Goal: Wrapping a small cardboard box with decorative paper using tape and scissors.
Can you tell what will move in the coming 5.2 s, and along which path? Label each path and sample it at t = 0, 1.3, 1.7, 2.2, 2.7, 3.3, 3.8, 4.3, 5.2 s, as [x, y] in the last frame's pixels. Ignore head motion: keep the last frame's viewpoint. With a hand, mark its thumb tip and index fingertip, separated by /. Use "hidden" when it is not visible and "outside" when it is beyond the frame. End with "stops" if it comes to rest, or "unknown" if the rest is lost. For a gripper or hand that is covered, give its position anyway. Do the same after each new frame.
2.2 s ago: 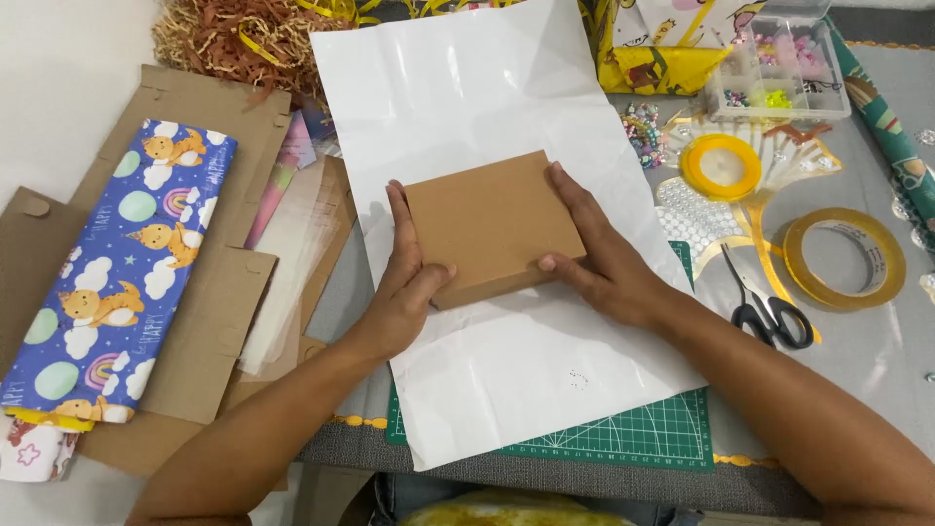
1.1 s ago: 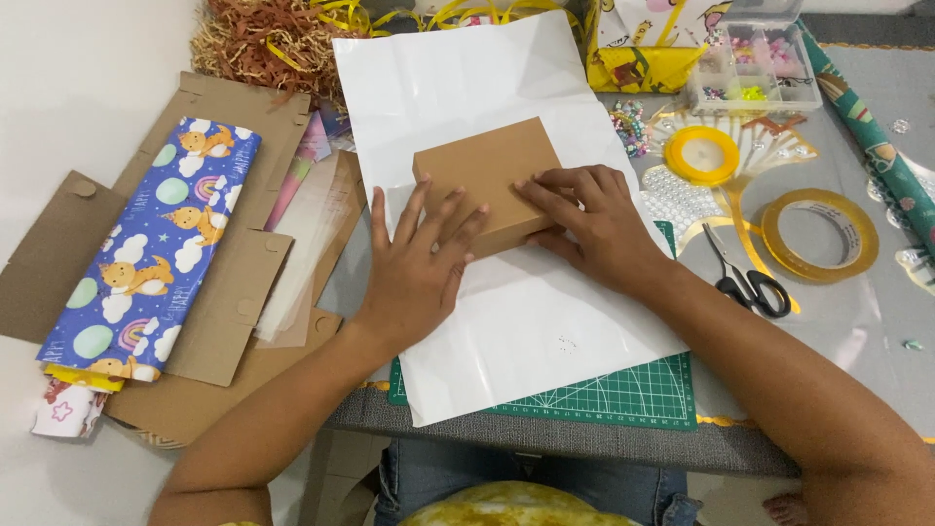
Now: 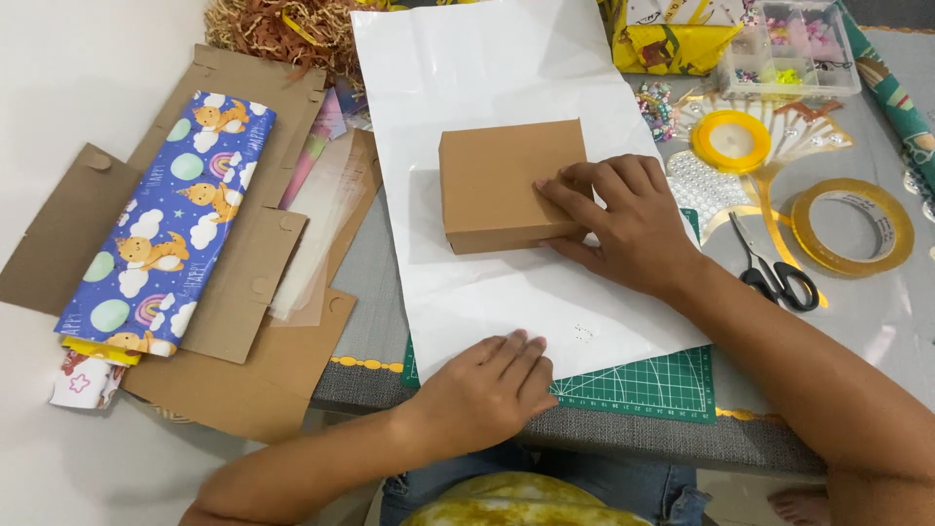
small brown cardboard box: [514, 186] [499, 199] [497, 202] [492, 198] [499, 209] [505, 209] [503, 208] [524, 162] [531, 150]
light blue cartoon wrapping paper sheet with white back: [523, 197] [513, 223] [516, 224] [514, 225] [520, 235] [523, 238] [514, 209] [519, 188] [524, 170]
left hand: [561, 400]/[542, 361] [447, 426]/[460, 394] [470, 429]/[505, 386] [489, 414]/[514, 384] [507, 416]/[512, 406] [506, 415]/[514, 406] [500, 337]/[503, 330] [519, 236]/[508, 202] [507, 193]/[507, 166]
right hand: [540, 233]/[545, 184] [538, 264]/[529, 199] [520, 253]/[503, 154] [509, 243]/[483, 167] [521, 256]/[488, 180] [528, 260]/[496, 183] [525, 261]/[495, 182] [547, 249]/[514, 190] [575, 202]/[530, 137]

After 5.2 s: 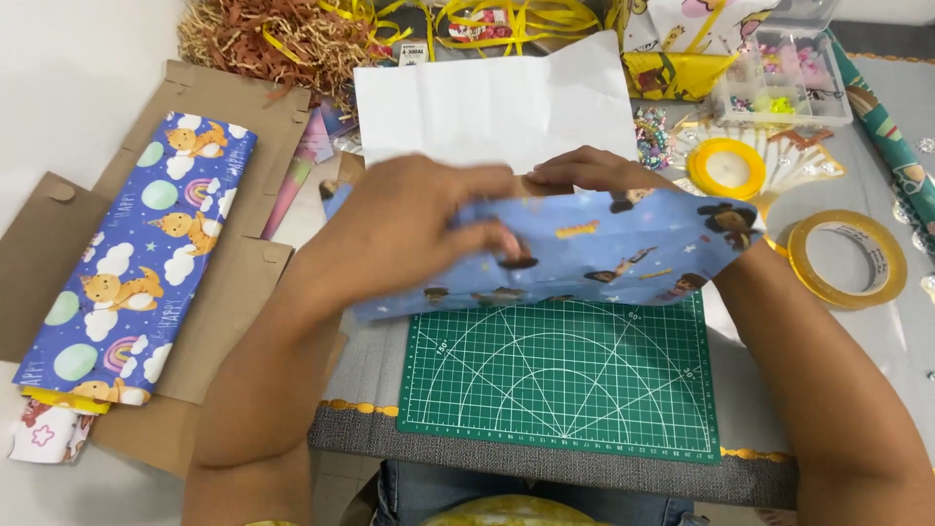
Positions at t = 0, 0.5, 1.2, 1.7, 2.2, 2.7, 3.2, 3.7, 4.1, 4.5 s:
light blue cartoon wrapping paper sheet with white back: [526, 205] [521, 204] [508, 193] [512, 196] [522, 199] [521, 199] [543, 221] [543, 232] stops
left hand: [515, 241]/[514, 211] [519, 205]/[483, 198] [511, 214]/[497, 212] [505, 225]/[490, 213] [501, 190]/[489, 182] [503, 190]/[496, 182] [532, 212]/[531, 198] [485, 203]/[486, 194] [479, 200]/[484, 196] [480, 195]/[485, 196]
right hand: [582, 244]/[532, 171] [588, 224]/[553, 170] [657, 284]/[664, 264] [664, 256]/[662, 276] [681, 236]/[702, 236] [562, 278]/[565, 201] [591, 235]/[589, 200] [588, 226]/[584, 211] [585, 213]/[581, 207] [584, 207]/[579, 204]

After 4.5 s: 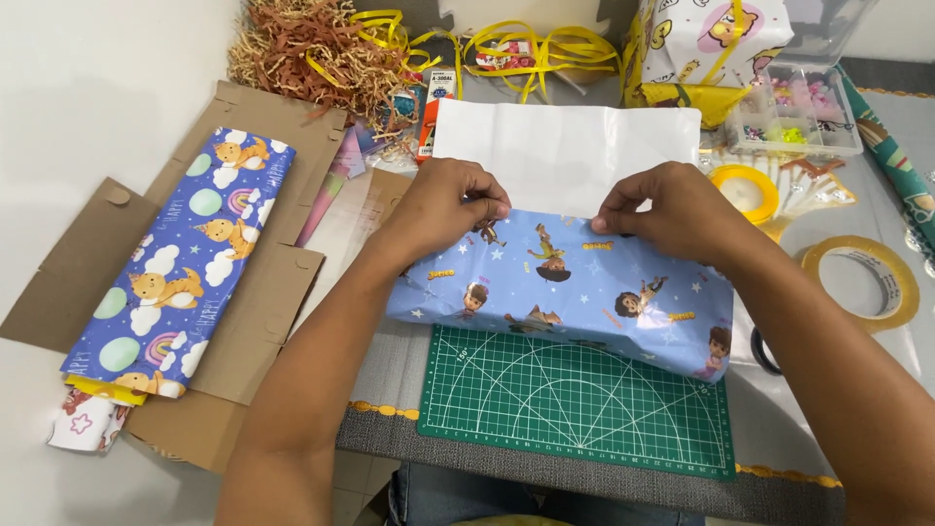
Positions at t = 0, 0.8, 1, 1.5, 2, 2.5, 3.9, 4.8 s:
light blue cartoon wrapping paper sheet with white back: [562, 245] [563, 244] [562, 239] [558, 237] [557, 234] [554, 258] [555, 244] [554, 278]
left hand: [504, 211]/[509, 212] [550, 240]/[546, 198] [608, 343]/[579, 243] [600, 316]/[574, 233] [600, 330]/[576, 228] [598, 325]/[575, 229] [603, 326]/[573, 229] [603, 330]/[572, 242]
right hand: [604, 225]/[599, 221] [600, 216]/[594, 213] [600, 217]/[593, 214] [592, 166]/[596, 173] [600, 119]/[597, 87] [613, 158]/[614, 153] [575, 134]/[587, 92] [601, 254]/[592, 260]

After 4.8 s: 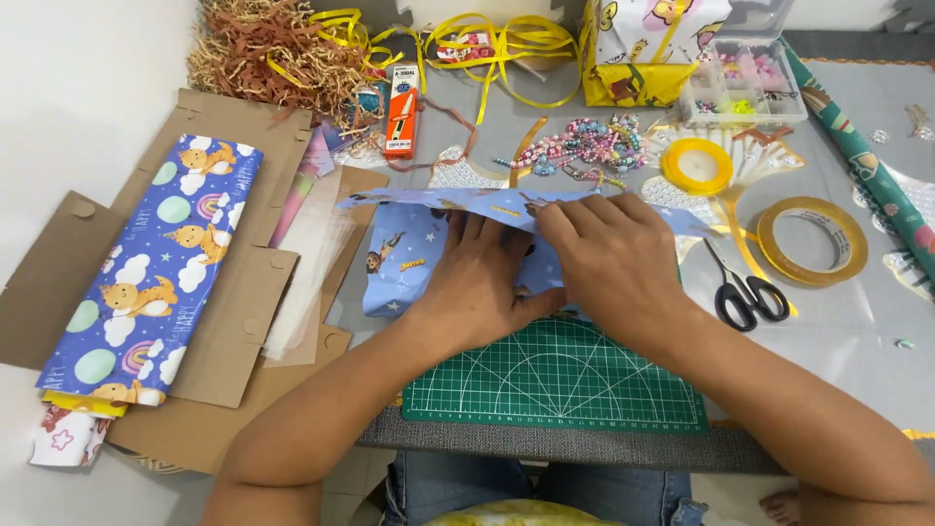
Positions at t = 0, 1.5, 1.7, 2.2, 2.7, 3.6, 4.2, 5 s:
left hand: [573, 297]/[539, 217] [573, 296]/[529, 209] [575, 293]/[542, 203] [576, 294]/[541, 216] [569, 304]/[523, 247] [522, 294]/[518, 238] [518, 293]/[503, 270] [515, 200]/[495, 185]
right hand: [565, 224]/[557, 230] [563, 145]/[563, 148] [557, 181]/[559, 186] [558, 207]/[557, 206] [550, 248]/[566, 230] [560, 262]/[549, 248] [574, 306]/[537, 272] [564, 313]/[541, 277]

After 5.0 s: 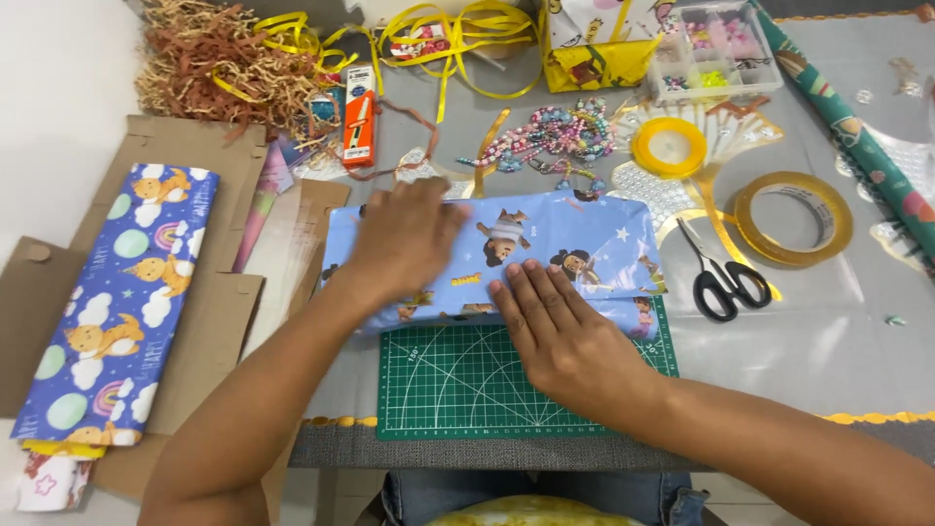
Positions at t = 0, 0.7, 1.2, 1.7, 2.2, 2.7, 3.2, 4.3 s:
left hand: [468, 207]/[451, 191] [314, 267]/[351, 220] [361, 279]/[374, 211] [362, 234]/[374, 217] [352, 228]/[345, 209] [346, 376]/[354, 358] [353, 305]/[355, 287] [521, 276]/[520, 261]
right hand: [524, 324]/[494, 289] [538, 324]/[493, 294] [541, 322]/[489, 296] [539, 322]/[488, 294] [539, 321]/[487, 294] [540, 323]/[489, 296] [523, 327]/[490, 293] [592, 223]/[583, 187]

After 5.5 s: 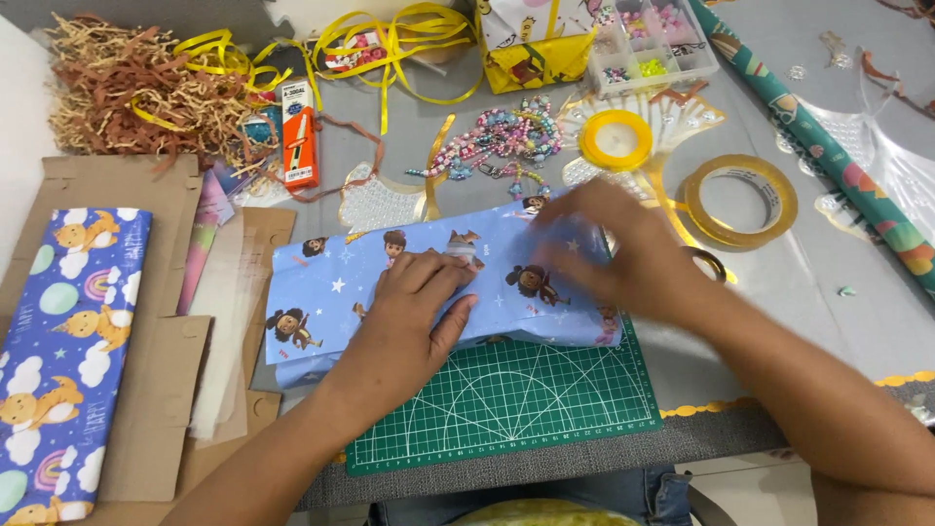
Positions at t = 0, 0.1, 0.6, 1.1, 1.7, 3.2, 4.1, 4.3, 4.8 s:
light blue cartoon wrapping paper sheet with white back: [444, 285] [444, 285] [442, 280] [440, 278] [435, 281] [417, 286] stops
large roll of clear yellowish tape: [739, 202] [739, 202] [739, 202] [739, 202] hidden [507, 218] [520, 211] [520, 219] [517, 220]
black-handled scissors: [706, 264] [706, 264] [706, 264] [706, 264] [706, 264] [706, 264] [706, 264] [706, 264] [682, 269]
left hand: [473, 297]/[476, 279] [472, 297]/[477, 279] [428, 350]/[423, 297] [440, 289]/[409, 311] [464, 282]/[448, 256] [438, 248]/[440, 246] [429, 247]/[439, 250] stops
right hand: [544, 249]/[536, 215] [488, 339]/[485, 288] [480, 327]/[481, 317] [472, 315]/[474, 310] [642, 216]/[669, 173] [494, 277]/[501, 258] [505, 251]/[508, 229] [600, 207]/[610, 197] [701, 287]/[719, 271]

